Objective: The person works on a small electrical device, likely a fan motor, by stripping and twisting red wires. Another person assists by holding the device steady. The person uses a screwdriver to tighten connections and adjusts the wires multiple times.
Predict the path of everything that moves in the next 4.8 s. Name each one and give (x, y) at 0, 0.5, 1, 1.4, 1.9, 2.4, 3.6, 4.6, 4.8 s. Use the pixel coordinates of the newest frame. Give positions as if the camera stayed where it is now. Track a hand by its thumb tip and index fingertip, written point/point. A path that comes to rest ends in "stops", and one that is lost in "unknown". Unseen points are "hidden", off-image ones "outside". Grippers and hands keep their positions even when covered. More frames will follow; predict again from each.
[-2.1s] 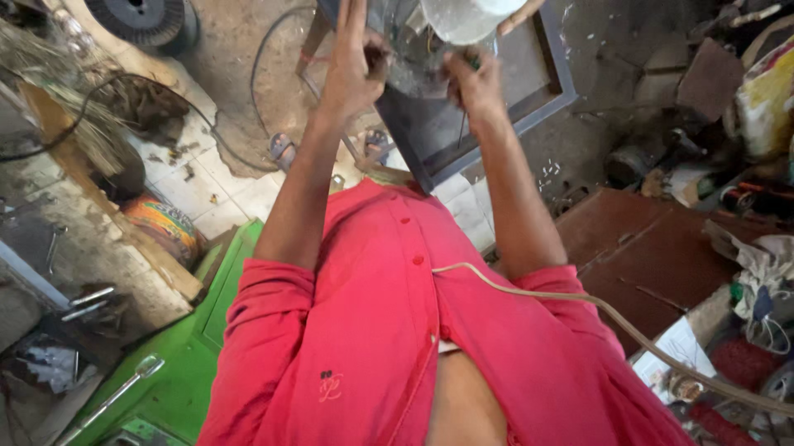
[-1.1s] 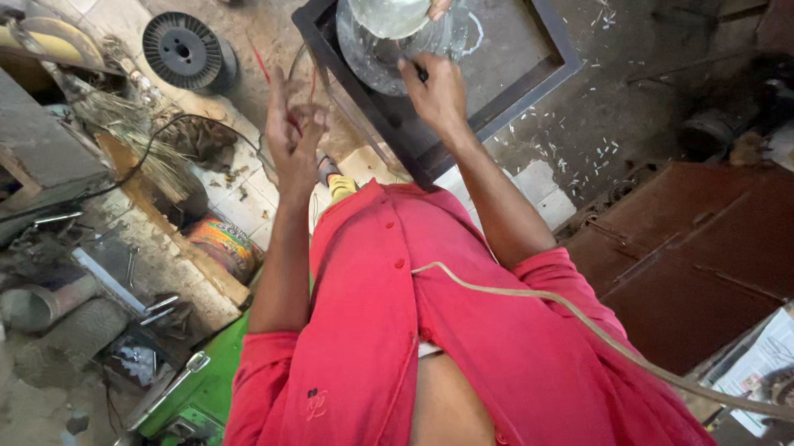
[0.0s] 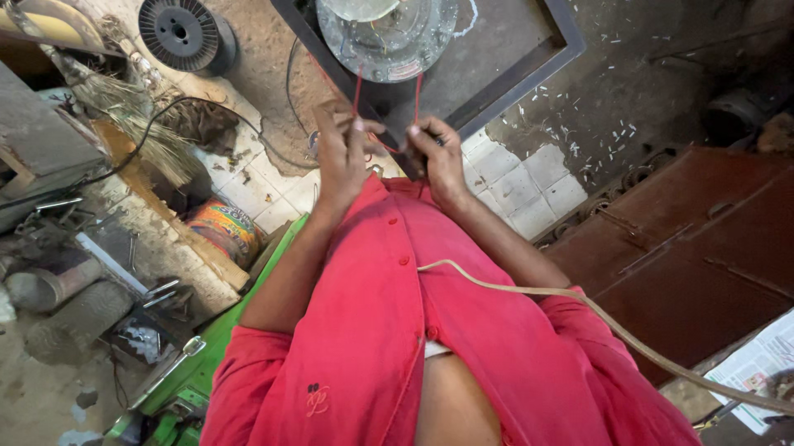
green-handled screwdriver: (433, 144) (440, 122) (441, 122) (442, 120) (449, 125) (441, 111) (438, 112) hidden hidden
red wire test leads: (378, 142) (368, 137) (367, 135) (370, 134) (367, 134) (364, 132) (362, 130) stops
left hand: (356, 121)/(349, 110) (341, 116)/(341, 112) (337, 116)/(338, 106) (342, 101)/(338, 94) (336, 100)/(334, 95) (336, 102)/(333, 97) (340, 90)/(342, 88) (313, 98)/(317, 94) (312, 106)/(314, 100)
right hand: (413, 130)/(408, 138) (418, 107)/(411, 117) (421, 105)/(413, 115) (421, 104)/(413, 115) (432, 102)/(423, 110) (426, 91)/(418, 99) (426, 92)/(417, 101) (418, 87)/(417, 98) (401, 93)/(405, 105)

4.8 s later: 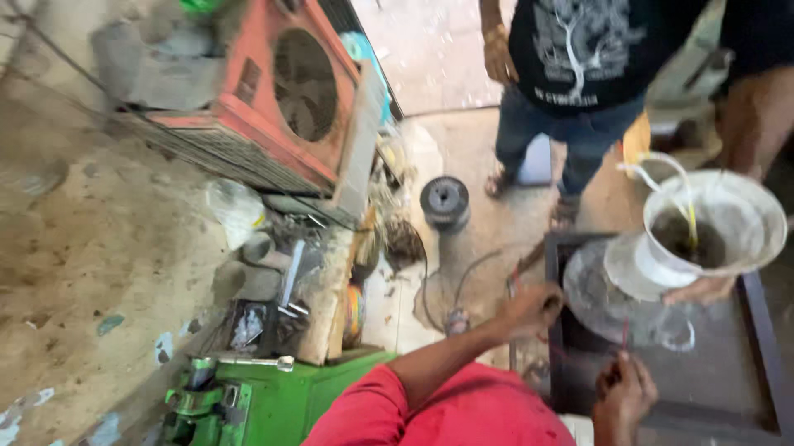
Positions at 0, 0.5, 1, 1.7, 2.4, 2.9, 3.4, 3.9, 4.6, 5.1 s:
green-handled screwdriver: hidden hidden (705, 429) (689, 407) (685, 408) (693, 409) (690, 408) (680, 417) (670, 411) (673, 412)
red wire test leads: (573, 349) (562, 357) (603, 376) (612, 383) (611, 385) (611, 378) (607, 372) (602, 365) stops
left hand: (557, 310)/(561, 309) (549, 329)/(556, 323) (587, 317)/(590, 315) (613, 315)/(622, 312) (624, 325)/(627, 326) (617, 313)/(624, 314) (614, 307)/(621, 306) (616, 303)/(626, 302) stops
right hand: (626, 356)/(624, 367) (640, 385)/(630, 390) (696, 400)/(690, 391) (684, 381)/(683, 371) (679, 383)/(680, 372) (687, 382)/(683, 372) (682, 382)/(679, 372) (672, 389)/(666, 380) (659, 386)/(653, 377) (659, 387)/(653, 379)

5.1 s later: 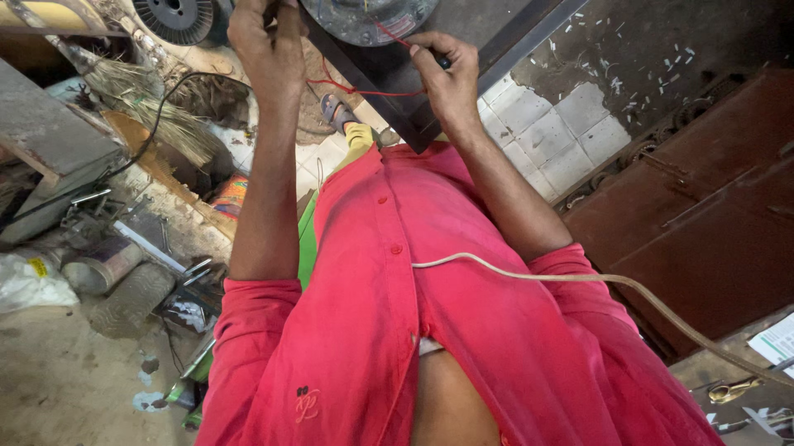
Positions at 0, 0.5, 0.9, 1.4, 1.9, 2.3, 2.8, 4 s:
green-handled screwdriver: (443, 61) (445, 57) (447, 59) (448, 58) (445, 82) (420, 67) (419, 67) (415, 71)
red wire test leads: (351, 90) (352, 88) (352, 86) (345, 87) (349, 105) (339, 104) (335, 101) (326, 102)
left hand: (284, 1)/outside outside outside outside/(281, 3) (271, 64)/(273, 59) (289, 66)/(284, 60) (286, 77)/(284, 70) (264, 75)/(263, 62)
right hand: (416, 48)/(407, 45) (416, 43)/(408, 42) (417, 44)/(408, 39) (420, 44)/(412, 40) (416, 67)/(409, 64) (395, 47)/(389, 43) (395, 51)/(390, 46) (386, 61)/(379, 58)

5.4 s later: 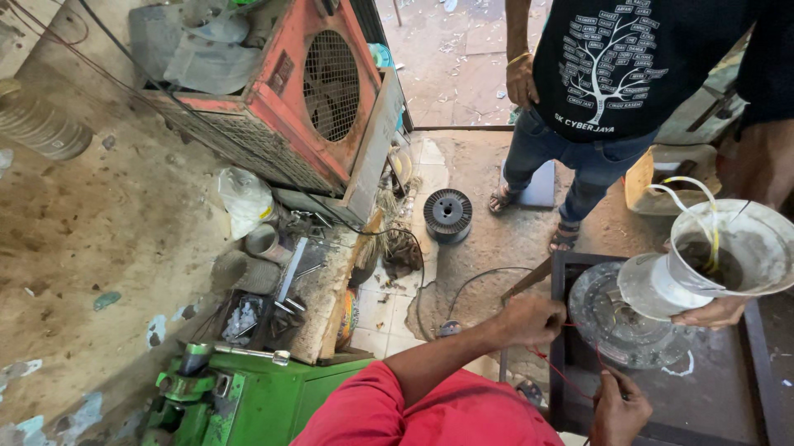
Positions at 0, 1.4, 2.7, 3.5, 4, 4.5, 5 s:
green-handled screwdriver: hidden (597, 414) outside outside outside outside outside
red wire test leads: (564, 378) (573, 368) (585, 419) (585, 417) (581, 418) (576, 415) (579, 412)
left hand: (553, 324)/(557, 324) (562, 342)/(567, 337) (612, 328)/(621, 328) (610, 328)/(623, 328) (644, 325)/(666, 307) (618, 287)/(629, 274) (600, 309)/(609, 296)
right hand: (605, 372)/(604, 367) (581, 395)/(569, 392) outside/(600, 444) (621, 445)/(601, 443) (614, 442)/(597, 439) (608, 432)/(594, 427) (609, 429)/(595, 424)

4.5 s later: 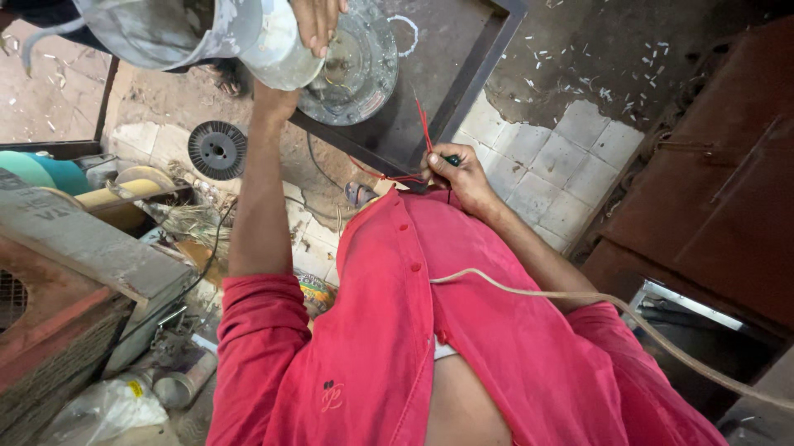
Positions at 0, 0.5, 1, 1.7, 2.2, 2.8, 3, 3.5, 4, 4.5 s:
green-handled screwdriver: (452, 164) (448, 159) (432, 161) (437, 182) (571, 224) (783, 213) outside outside outside outside
red wire test leads: (409, 178) (408, 174) (405, 145) (384, 152) (530, 191) (604, 151) (621, 126) (790, 1) outside (503, 3)
small white capacitor: hidden (327, 113) (369, 201) stops
left hand: (303, 65)/(293, 43) (319, 101)/(307, 84) (384, 128)/(381, 121) (395, 165)/(404, 158) (541, 209)/(543, 199) (601, 165)/(597, 162) (626, 150)/(626, 148) (788, 18)/(783, 13) outside (516, 23)/(527, 18)
right hand: (431, 155)/(424, 165) (428, 153)/(422, 162) (413, 159)/(409, 167) (399, 181)/(394, 177) (512, 208)/(508, 207) (706, 183)/(684, 178) (775, 150)/(757, 163) (749, 102)/(739, 113) (693, 15)/(688, 19) outside

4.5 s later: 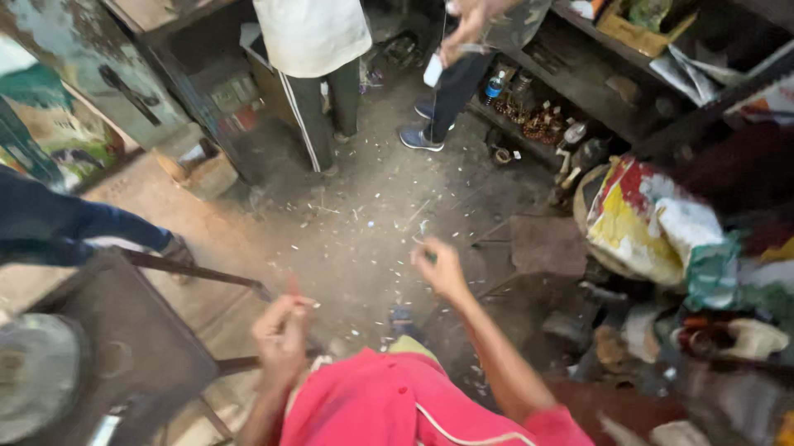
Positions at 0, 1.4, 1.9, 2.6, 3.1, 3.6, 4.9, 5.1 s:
green-handled screwdriver: (428, 253) outside outside (113, 337) stops
red wire test leads: (294, 290) outside outside outside outside outside outside outside
small white capacitor: (434, 69) outside outside outside outside (8, 442) (3, 400) (22, 386)
left hand: (297, 304)/(306, 305) outside outside outside outside (10, 443)/(16, 413) outside/(1, 381) (11, 368)/(13, 367)
right hand: (414, 255)/(415, 253) outside (151, 444)/(136, 429) (6, 445)/(16, 421) outside outside (68, 347)/(73, 345) (68, 343)/(82, 330)

